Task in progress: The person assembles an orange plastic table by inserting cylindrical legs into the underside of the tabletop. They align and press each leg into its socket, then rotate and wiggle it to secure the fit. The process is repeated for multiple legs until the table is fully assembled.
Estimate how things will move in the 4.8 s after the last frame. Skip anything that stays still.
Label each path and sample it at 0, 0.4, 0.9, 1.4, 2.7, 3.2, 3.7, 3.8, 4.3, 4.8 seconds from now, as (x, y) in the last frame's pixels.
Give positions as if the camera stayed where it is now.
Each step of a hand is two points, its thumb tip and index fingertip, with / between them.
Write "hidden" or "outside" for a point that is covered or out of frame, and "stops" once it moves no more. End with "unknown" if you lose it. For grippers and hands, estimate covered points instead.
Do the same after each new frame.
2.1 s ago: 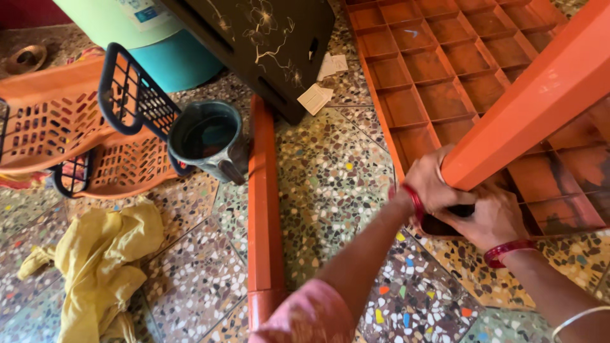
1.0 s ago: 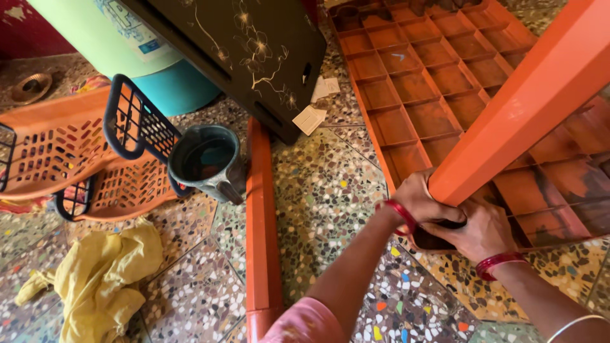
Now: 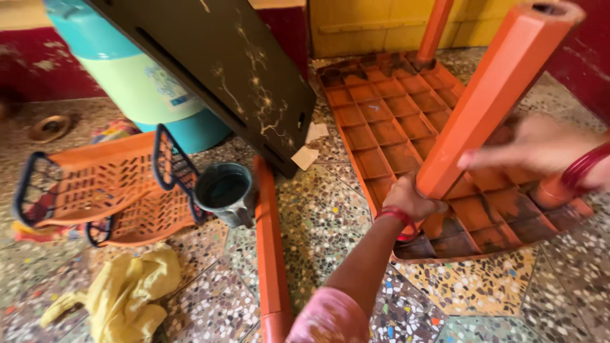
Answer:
orange plastic table leg: (474, 124) (487, 99) (476, 102) (478, 112) (483, 107) (490, 118) (482, 120) (488, 113) stops
left hand: (451, 205)/(433, 173) (503, 151)/(472, 105) (465, 158)/(436, 120) (464, 176)/(445, 130) (438, 216)/(420, 180) (422, 226)/(409, 195) (403, 244)/(410, 235) (411, 247)/(419, 245) (421, 254)/(421, 255) (422, 251)/(394, 198)
right hand: (474, 173)/(486, 150) (493, 34)/outside (483, 35)/(506, 7) (469, 66)/(476, 45) (443, 138)/(456, 111) (449, 135)/(460, 119) (439, 152)/(447, 138) (437, 155)/(444, 139) (437, 162)/(442, 142) (430, 154)/(439, 144)

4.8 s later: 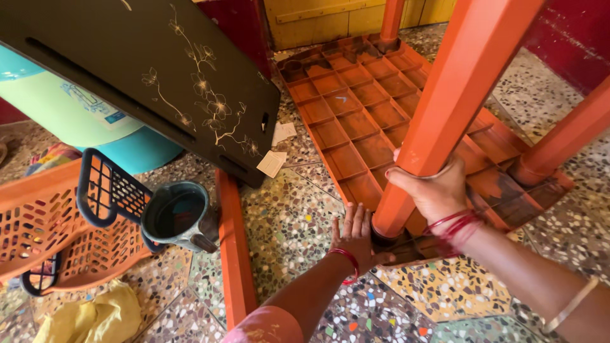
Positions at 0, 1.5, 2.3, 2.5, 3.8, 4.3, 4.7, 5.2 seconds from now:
orange plastic table leg: (440, 119) (436, 127) (450, 111) (451, 113) (462, 114) (452, 110) (451, 113) (442, 120)
left hand: (396, 258)/(365, 206) (387, 256)/(367, 208) (389, 239)/(379, 191) (433, 208)/(426, 150) (528, 87)/(506, 44) (459, 175)/(455, 133) (447, 175)/(435, 150) (450, 165)/(424, 151)
right hand: (390, 167)/(398, 155) (383, 192)/(396, 173) (383, 253)/(396, 219) (379, 243)/(397, 215) (382, 238)/(395, 209) (386, 241)/(398, 207) stops

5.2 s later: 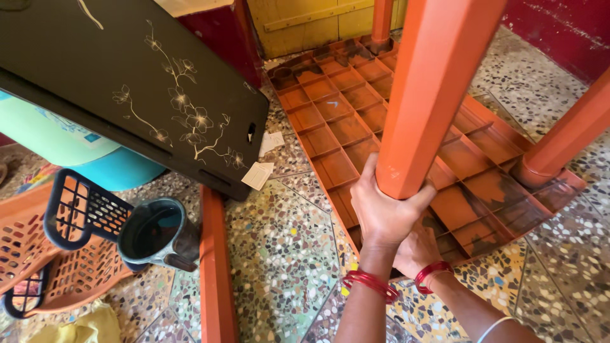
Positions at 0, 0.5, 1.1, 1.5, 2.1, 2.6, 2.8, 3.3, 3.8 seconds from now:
orange plastic table leg: (417, 129) (404, 121) (405, 122) (408, 124) (412, 130) (415, 120) (416, 115) (421, 117) (411, 134)
left hand: (428, 178)/(401, 163) (406, 227)/(403, 202) (407, 212)/(392, 190) (411, 215)/(390, 195) (404, 218)/(388, 197) (408, 219)/(387, 200) (380, 238)/(372, 196) (387, 261)/(346, 206) (394, 277)/(352, 217)
right hand: (375, 251)/(389, 216) (374, 259)/(382, 217) (375, 251)/(389, 219) (374, 250)/(383, 218) (376, 249)/(384, 220) (380, 253)/(384, 228) (389, 225)/(389, 191) (378, 130)/(401, 119) (374, 142)/(392, 118)

